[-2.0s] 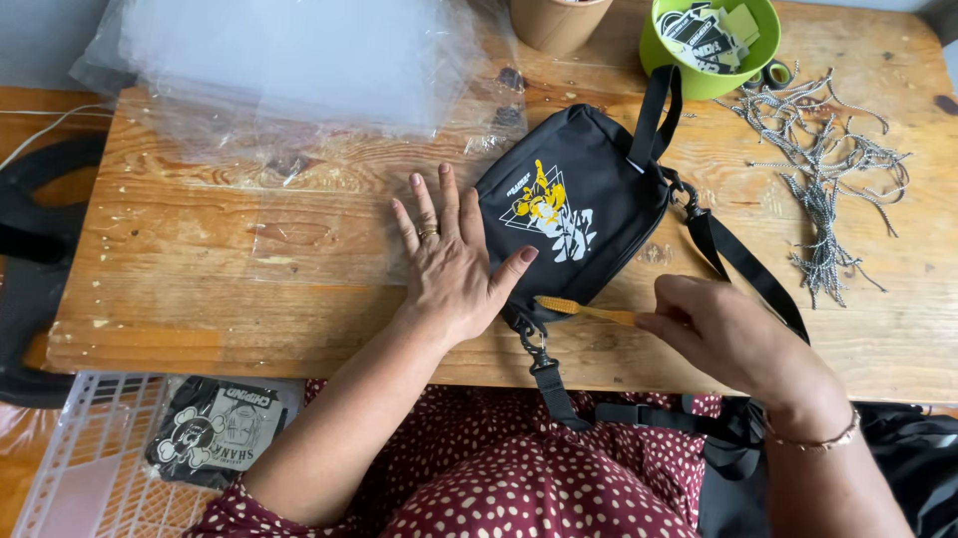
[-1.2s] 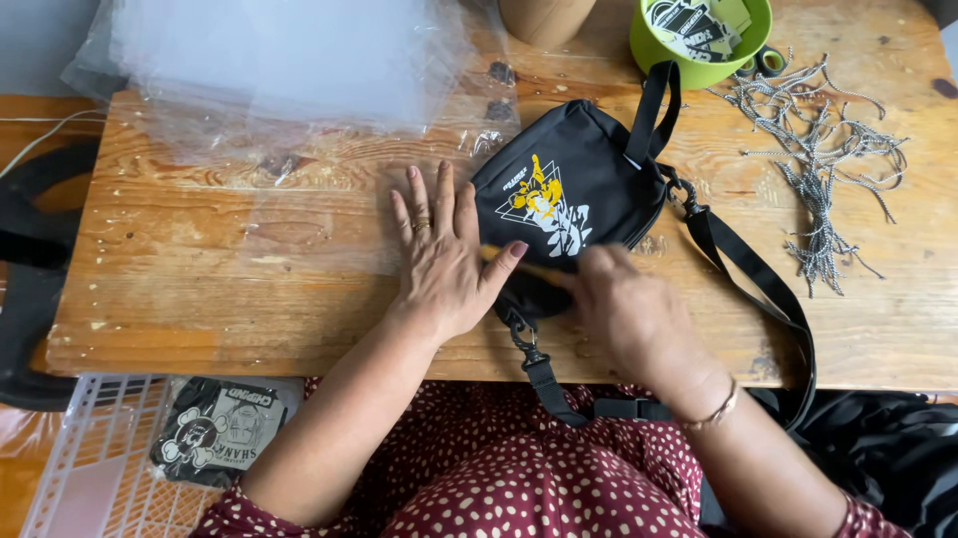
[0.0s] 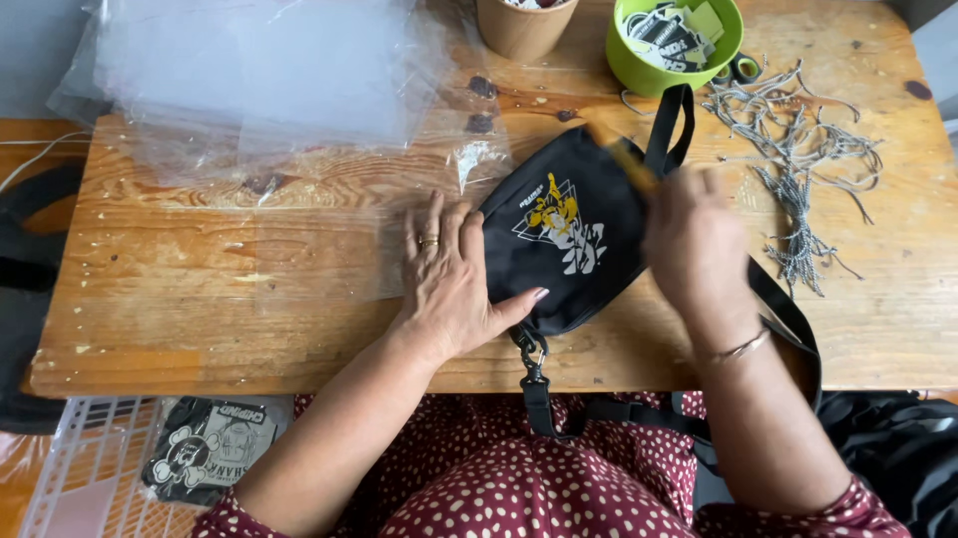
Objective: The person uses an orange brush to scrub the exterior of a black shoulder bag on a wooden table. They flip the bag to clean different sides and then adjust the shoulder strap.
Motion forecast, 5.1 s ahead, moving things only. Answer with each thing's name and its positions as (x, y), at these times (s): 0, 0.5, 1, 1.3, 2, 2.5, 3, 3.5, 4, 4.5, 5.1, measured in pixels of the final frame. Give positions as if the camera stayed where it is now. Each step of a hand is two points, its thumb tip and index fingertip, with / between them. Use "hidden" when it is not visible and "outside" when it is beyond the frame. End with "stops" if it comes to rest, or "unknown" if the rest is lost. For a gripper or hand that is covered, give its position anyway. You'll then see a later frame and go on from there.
black shoulder bag: (563, 229) (563, 246) (596, 264) (590, 260) (591, 259) (590, 260) (588, 263) (587, 254) stops
orange toothbrush: (632, 166) (622, 179) (613, 168) (602, 204) (660, 172) (702, 149) (708, 198) (697, 206) (637, 305) (606, 308) (670, 187)
clear plastic sleeve: (359, 236) (365, 251) (384, 282) (376, 269) stops
left hand: (540, 297)/(480, 216) (546, 296)/(477, 269) (580, 235)/(558, 193) (568, 219)/(536, 156) (559, 223)/(534, 153) (561, 230)/(563, 188) (560, 231)/(562, 181) (554, 225)/(552, 174) (548, 217)/(550, 169) (546, 218)/(549, 174) (539, 219)/(548, 183)
right hand: (653, 196)/(670, 197) (641, 206)/(658, 203) (635, 193)/(649, 189) (623, 231)/(639, 233) (729, 196)/(747, 205) (730, 177)/(748, 183) (748, 223)/(763, 225) (731, 227)/(747, 230) (675, 304)/(679, 312) (636, 310)/(635, 300) (695, 211)/(713, 204)

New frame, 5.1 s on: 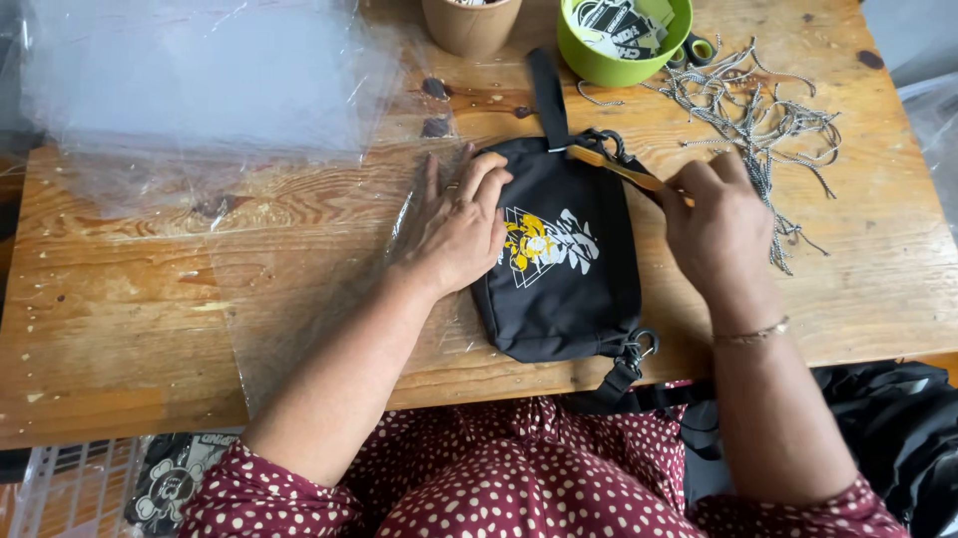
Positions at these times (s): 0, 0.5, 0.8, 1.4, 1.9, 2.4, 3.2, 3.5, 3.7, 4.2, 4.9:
black shoulder bag: (557, 248) (552, 248) (555, 243) (554, 242) (557, 234) (557, 236) (558, 237) (564, 242) (600, 241) (622, 189) (485, 261)
orange toothbrush: (632, 175) (655, 233) (628, 184) (616, 163) (606, 186) (667, 187) (541, 134) (543, 119) (593, 109) (534, 205) (352, 401)
left hand: (502, 219)/(507, 182) (499, 220)/(520, 178) (496, 217)/(510, 172) (495, 219)/(508, 170) (489, 206)/(490, 146) (494, 210)/(490, 154) (495, 211)/(495, 159) (491, 212)/(488, 154) (502, 196)/(488, 155) (473, 178)/(491, 200) (455, 202)/(490, 169)
right hand: (658, 197)/(675, 189) (690, 239)/(698, 238) (648, 194)/(680, 199) (645, 174)/(660, 166) (629, 201)/(648, 197) (706, 200)/(720, 207) (567, 171)/(552, 110) (579, 165)/(589, 136) (639, 153)/(674, 132) (595, 229)/(628, 224) (413, 411)/(381, 366)

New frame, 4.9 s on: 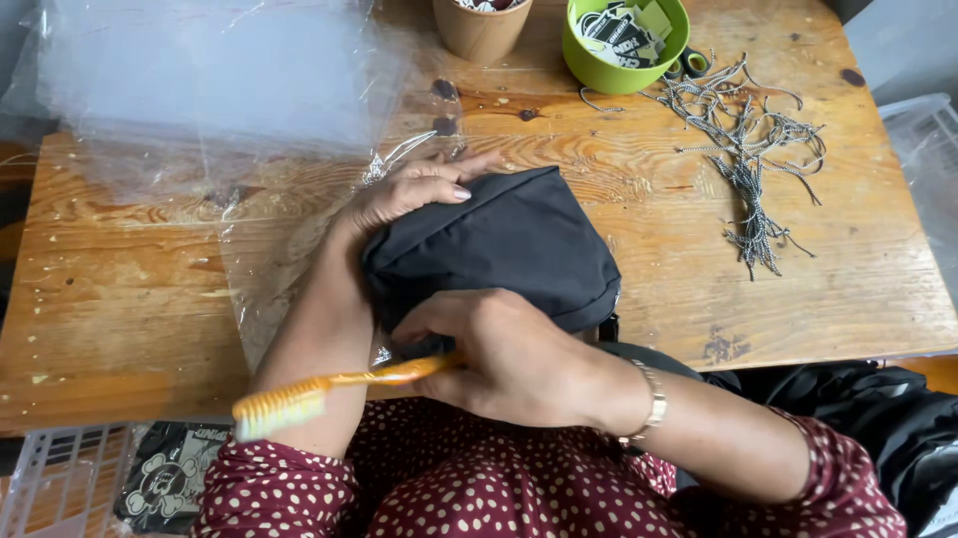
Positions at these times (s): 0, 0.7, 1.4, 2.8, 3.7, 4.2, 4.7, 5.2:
black shoulder bag: (494, 251) (567, 226) stops
orange toothbrush: (367, 378) (633, 119) (554, 228) (585, 196) (596, 177) (609, 201) (597, 221) (641, 157)
left hand: (465, 196)/(499, 167) (503, 227)/(493, 202) (520, 228)/(504, 172) (534, 282)/(488, 139) (531, 281)/(513, 144) (535, 278)/(527, 171) (520, 209)/(522, 172) (506, 192)/(498, 173)
right hand: (425, 390)/(395, 346) (634, 172)/(660, 147) (566, 252)/(569, 237) (604, 204)/(612, 193) (624, 191)/(631, 182) (632, 211)/(640, 204) (619, 232)/(633, 230) (637, 199)/(654, 162)

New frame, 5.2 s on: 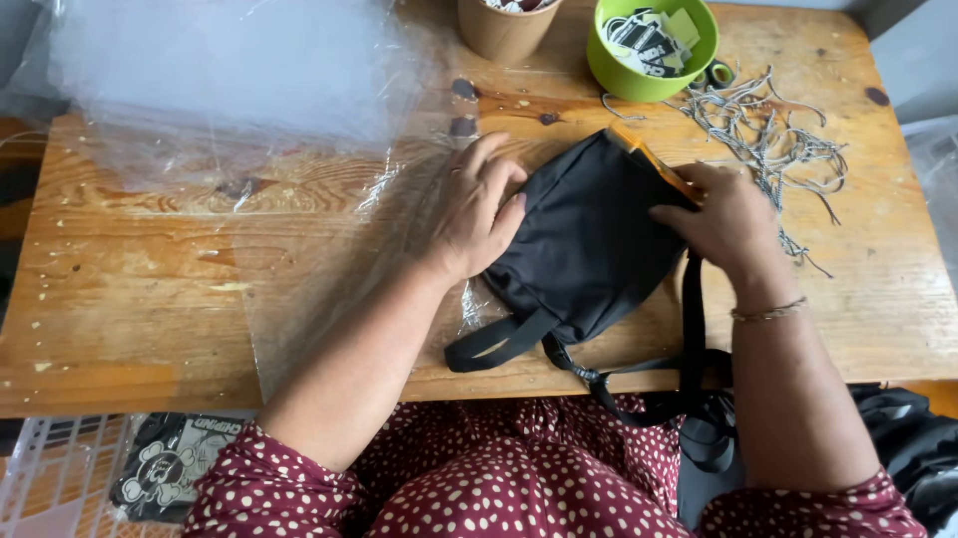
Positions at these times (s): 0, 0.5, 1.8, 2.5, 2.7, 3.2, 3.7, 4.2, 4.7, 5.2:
black shoulder bag: (587, 235) (567, 223) (558, 213) stops
orange toothbrush: (660, 167) (621, 103) (610, 273) (648, 188) (604, 217) (588, 208) (633, 161) (618, 141) (681, 177) (631, 160)
left hand: (525, 198)/(518, 179) (475, 138)/(499, 118) (530, 219)/(537, 175) (530, 219)/(537, 171) (536, 197)/(529, 150) (544, 201)/(526, 145) (550, 229)/(531, 160) stops
right hand: (654, 210)/(673, 173) (630, 149)/(632, 113) (643, 283)/(640, 278) (675, 202)/(682, 196) (625, 226)/(626, 217) (601, 213)/(612, 191) (652, 179)/(666, 173) (634, 153)/(647, 148) (710, 193)/(725, 198) (658, 184)/(659, 166)

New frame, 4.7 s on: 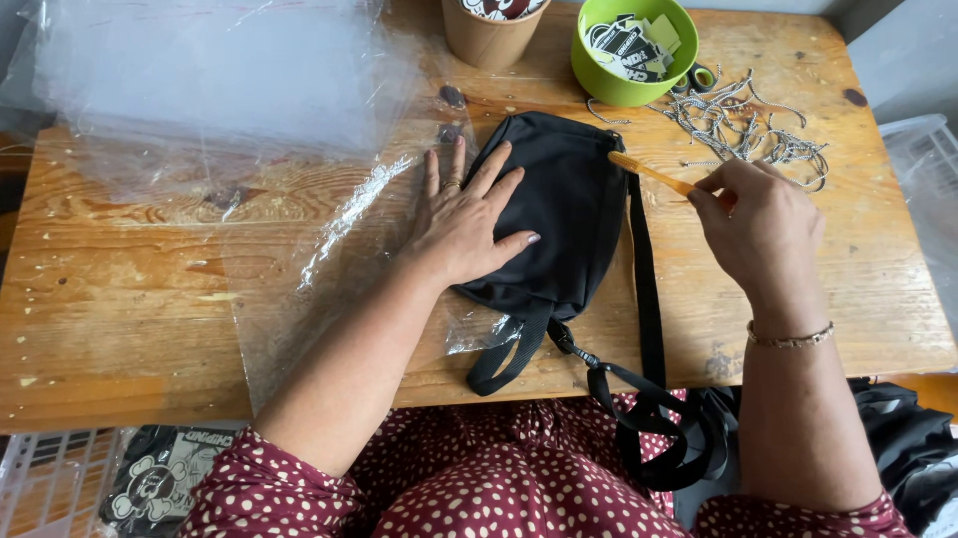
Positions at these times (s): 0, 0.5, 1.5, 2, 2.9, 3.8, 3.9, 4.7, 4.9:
orange toothbrush: (666, 179) (616, 163) (633, 169) (617, 235) (550, 242) (648, 183) (633, 200) (649, 168) (617, 200)
left hand: (537, 235)/(520, 169) (536, 239)/(518, 172) (540, 228)/(520, 168) (535, 205)/(517, 172) (529, 199)/(519, 167) (544, 218)/(520, 165) (545, 215)/(516, 171) (538, 205)/(518, 171) (539, 204)/(517, 171)
right hand: (695, 194)/(709, 199) (643, 186)/(644, 169) (669, 191)/(655, 174) (645, 241)/(640, 234) (578, 251)/(567, 250) (675, 197)/(671, 184) (661, 215)/(656, 204) (674, 189)/(672, 174) (642, 217)/(639, 200)

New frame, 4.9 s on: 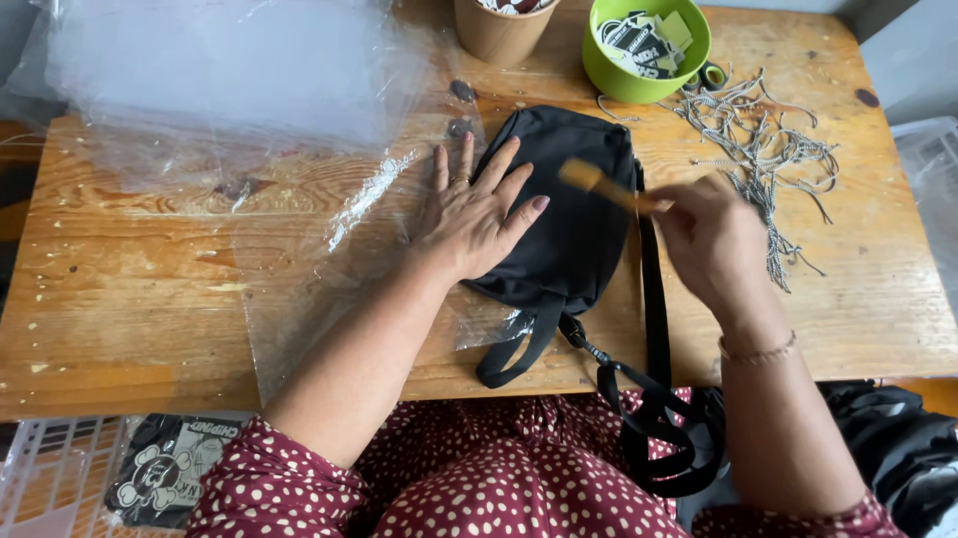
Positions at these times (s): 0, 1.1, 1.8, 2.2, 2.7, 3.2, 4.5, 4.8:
orange toothbrush: (626, 197) (575, 271) (555, 262) (622, 270) (631, 270) (634, 215) (632, 174) (602, 191)
left hand: (548, 200)/(526, 167) (542, 200)/(528, 162) (547, 199)/(526, 166) (546, 199)/(525, 166) (540, 198)/(529, 163) (540, 197)/(530, 164) (544, 193)/(526, 165) (542, 192)/(524, 146)
right hand: (651, 215)/(648, 198) (602, 275)/(592, 268) (585, 267)/(577, 257) (653, 272)/(642, 258) (673, 267)/(655, 264) (670, 220)/(657, 210) (661, 188)/(662, 170) (635, 196)/(630, 186)

